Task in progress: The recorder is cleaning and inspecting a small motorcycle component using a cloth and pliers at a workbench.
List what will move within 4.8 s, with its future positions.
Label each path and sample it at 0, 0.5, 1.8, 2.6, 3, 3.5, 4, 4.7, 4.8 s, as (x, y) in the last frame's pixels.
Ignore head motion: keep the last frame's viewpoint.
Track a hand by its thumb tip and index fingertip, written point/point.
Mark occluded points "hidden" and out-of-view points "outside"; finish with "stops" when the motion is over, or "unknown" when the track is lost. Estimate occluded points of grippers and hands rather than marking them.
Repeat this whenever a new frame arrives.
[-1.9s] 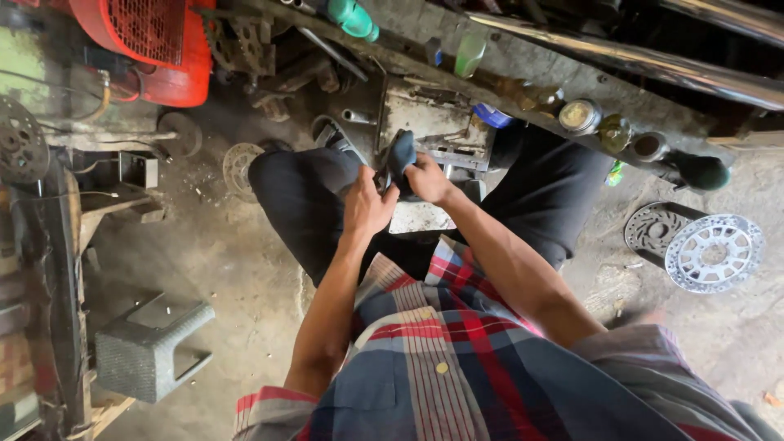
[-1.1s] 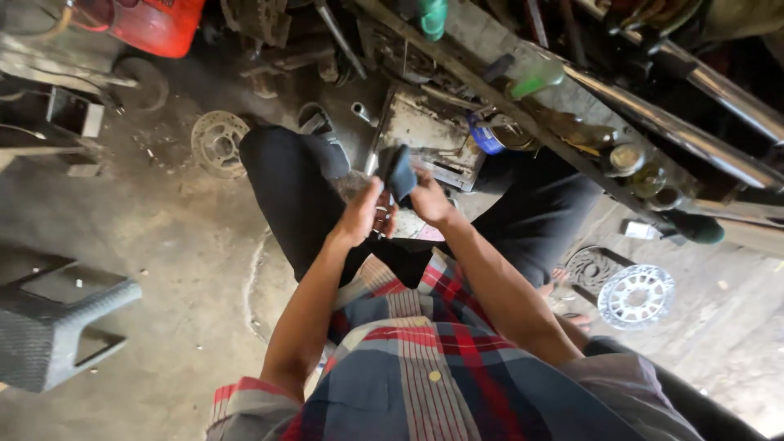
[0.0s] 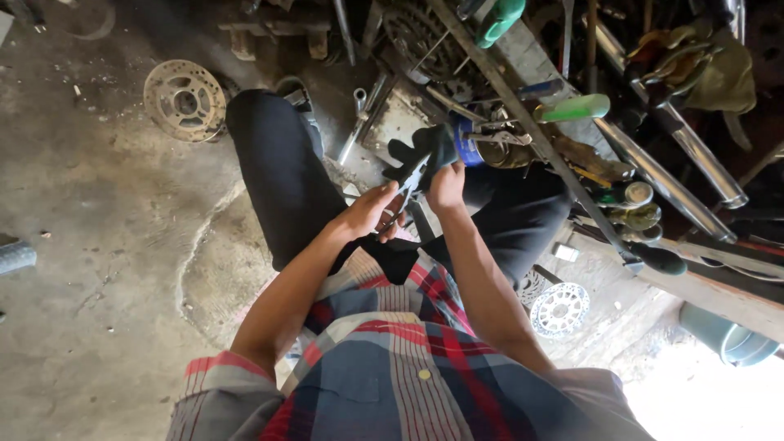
dark blue-gray cloth: (425, 152) (426, 159) (418, 166) (426, 163) (436, 153) (443, 160) (449, 160) (434, 161) (446, 163)
gray metal pliers: (409, 184) (399, 169) (436, 143) (441, 190) (447, 198) (413, 166) (404, 182) (392, 188) (404, 198)
left hand: (390, 184)/(399, 209) (395, 183)/(396, 190) (430, 180)/(423, 158) (429, 231)/(430, 202) (433, 233)/(434, 203) (410, 187)/(397, 176) (421, 185)/(408, 197) (415, 206)/(388, 163) (417, 220)/(405, 174)
right hand: (437, 150)/(430, 138) (434, 154)/(427, 154) (411, 168)/(405, 154) (419, 150)/(414, 131) (425, 158)/(422, 139) (432, 146)/(431, 127) (479, 114)/(460, 141) (438, 125)/(431, 134) (432, 132)/(438, 141)

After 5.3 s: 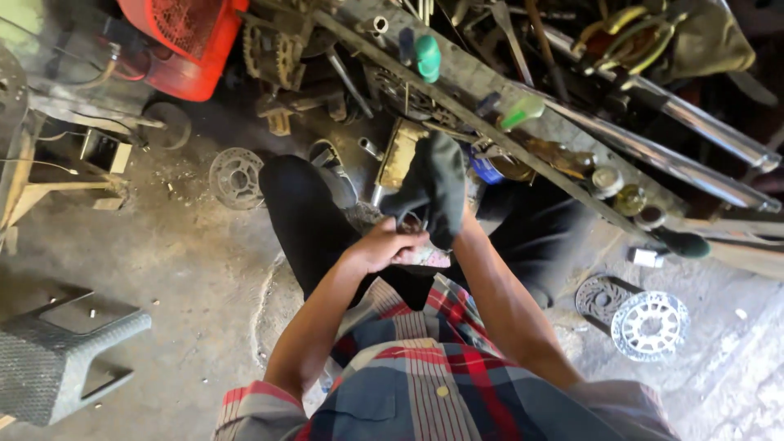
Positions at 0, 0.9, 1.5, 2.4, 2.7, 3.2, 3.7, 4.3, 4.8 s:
dark blue-gray cloth: (435, 186) (435, 184) (417, 200) (406, 189) (406, 202) (403, 197) (396, 213) (390, 225) (416, 186)
gray metal pliers: (410, 224) (407, 218) (388, 193) (398, 185) (397, 181) (391, 173) (367, 176) (371, 166) (367, 155)
left hand: (427, 239)/(419, 241) (408, 241)/(403, 235) (385, 206)/(390, 217) (396, 216)/(395, 222) (389, 209)/(392, 218) (385, 202)/(390, 217) (364, 189)/(373, 180) (369, 173)/(375, 166) (352, 168)/(348, 156)
right hand: (415, 155)/(426, 159) (419, 169)/(423, 158) (411, 191)/(403, 192) (400, 199)/(413, 199) (404, 197)/(403, 206) (401, 193)/(405, 200) (400, 209)/(407, 215) (395, 215)/(394, 229) (437, 186)/(414, 182)

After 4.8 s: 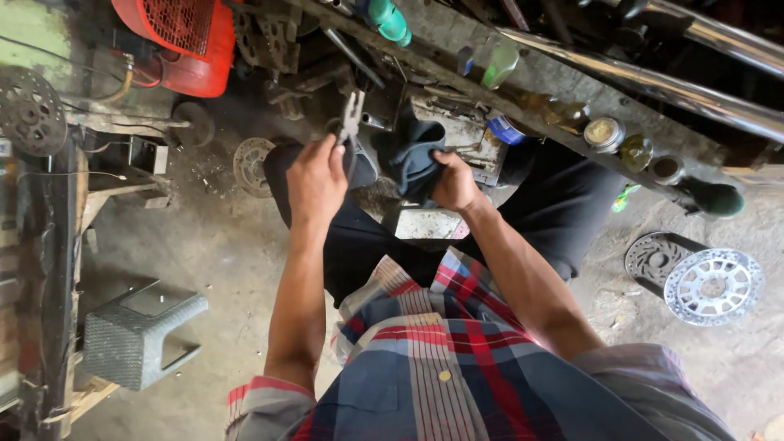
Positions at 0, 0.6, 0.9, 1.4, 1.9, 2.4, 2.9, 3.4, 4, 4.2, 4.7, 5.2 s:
dark blue-gray cloth: (414, 154) (414, 155) (410, 172) (420, 184) (415, 164) (420, 158) (406, 166) (406, 183) (397, 191) (400, 197) (400, 177) (404, 192)
gray metal pliers: (349, 129) (374, 141) (392, 147) (414, 156) (396, 156) (397, 163) (390, 156) (383, 143) (345, 139) (350, 149) (320, 171) (358, 169)
left hand: (336, 144)/(331, 133) (375, 159)/(374, 154) (390, 164)/(386, 160) (401, 172)/(396, 163) (400, 172)/(397, 172) (406, 176)/(399, 176) (391, 174)/(387, 172) (373, 161)/(376, 159) (338, 153)/(345, 144) (342, 140)/(353, 141) (310, 151)/(331, 161) (327, 146)/(341, 170)
right hand: (436, 151)/(412, 150) (444, 151)/(409, 144) (415, 160)/(405, 159) (430, 159)/(403, 171) (416, 165)/(409, 169) (404, 172)/(422, 165) (402, 173)/(406, 168) (413, 163)/(403, 163) (401, 195)/(396, 203) (406, 197)/(403, 202) (406, 184)/(399, 184) (408, 190)/(405, 203)

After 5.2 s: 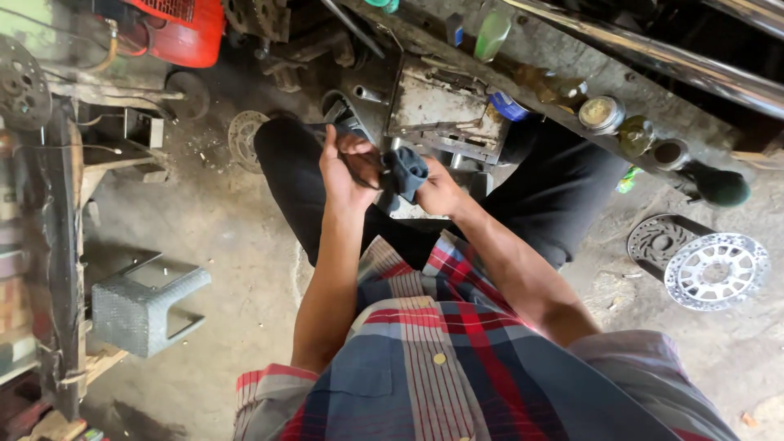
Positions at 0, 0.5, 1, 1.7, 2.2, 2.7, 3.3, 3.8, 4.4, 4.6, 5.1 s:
dark blue-gray cloth: (403, 174) (406, 163) (393, 176) (401, 162) (422, 140) (436, 144) (448, 112) (444, 117) (428, 132) (428, 125) (427, 146)
gray metal pliers: (355, 149) (334, 147) (342, 132) (386, 132) (406, 130) (421, 128) (437, 151) (429, 160) (411, 132) (425, 137) (414, 143)
left hand: (323, 126)/(338, 150) (309, 125)/(330, 143) (341, 114)/(357, 130) (367, 129)/(389, 138) (424, 169)/(391, 136) (420, 181)/(405, 155) (428, 200)/(414, 180) (414, 186)/(401, 156) (402, 190)/(431, 179) (411, 193)/(440, 187) (407, 197)/(432, 190)
right hand: (407, 172)/(404, 186) (407, 160)/(400, 166) (394, 176)/(387, 175) (401, 158)/(394, 155) (422, 136)/(413, 145) (445, 120)/(417, 131) (471, 105)/(445, 109) (468, 105)/(449, 111) (435, 121)/(419, 135) (443, 115)/(432, 122) (437, 132)/(417, 145)

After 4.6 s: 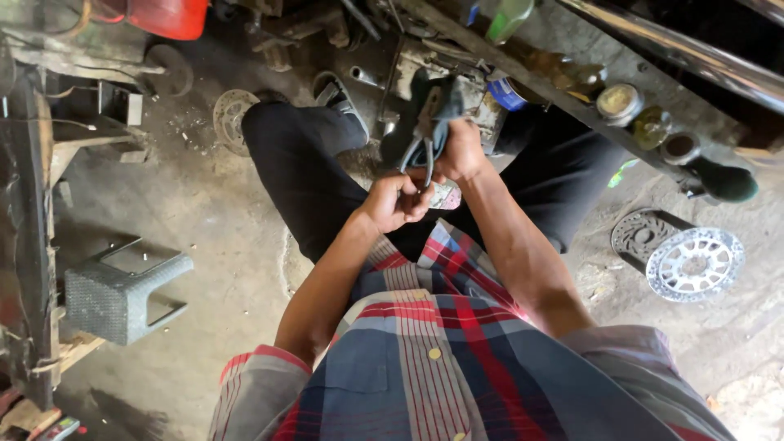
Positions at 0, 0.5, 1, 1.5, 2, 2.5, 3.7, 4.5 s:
dark blue-gray cloth: (426, 116) (426, 139) (414, 131) (405, 141) (383, 167) (381, 158) (390, 137) (406, 116)
gray metal pliers: (424, 130) (412, 135) (398, 128) (391, 138) (338, 137) (310, 129) outside outside
left hand: (409, 187)/(438, 181) (405, 191)/(430, 185) (401, 177)/(422, 173) (391, 157)/(383, 141) (320, 111)/(347, 116) (285, 123)/(311, 114) outside outside
right hand: (443, 107)/(430, 114) (437, 124)/(416, 138) (421, 136)/(415, 146) (407, 145)/(400, 152) (387, 170)/(380, 173) (384, 167)/(377, 174) (394, 140)/(387, 146) (410, 121)/(402, 123)

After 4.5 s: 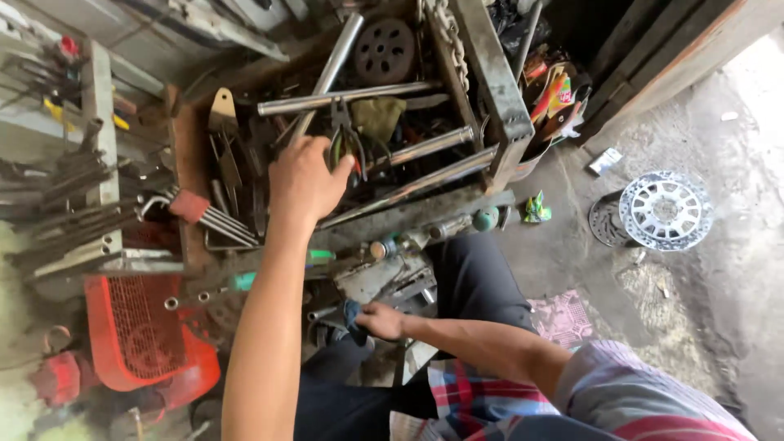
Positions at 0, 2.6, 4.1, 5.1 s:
dark blue-gray cloth: (354, 320) (358, 304) (363, 306) (360, 299)
gray metal pliers: (343, 130) (323, 117) stops
yellow-handled pliers: (56, 113) (56, 113) (56, 113) outside
left hand: (351, 170)/(325, 157) outside (32, 146)/(35, 152) outside
right hand: (357, 321)/(357, 325) (367, 267)/(358, 258) (378, 236)/(370, 236) (327, 296)/(321, 304)

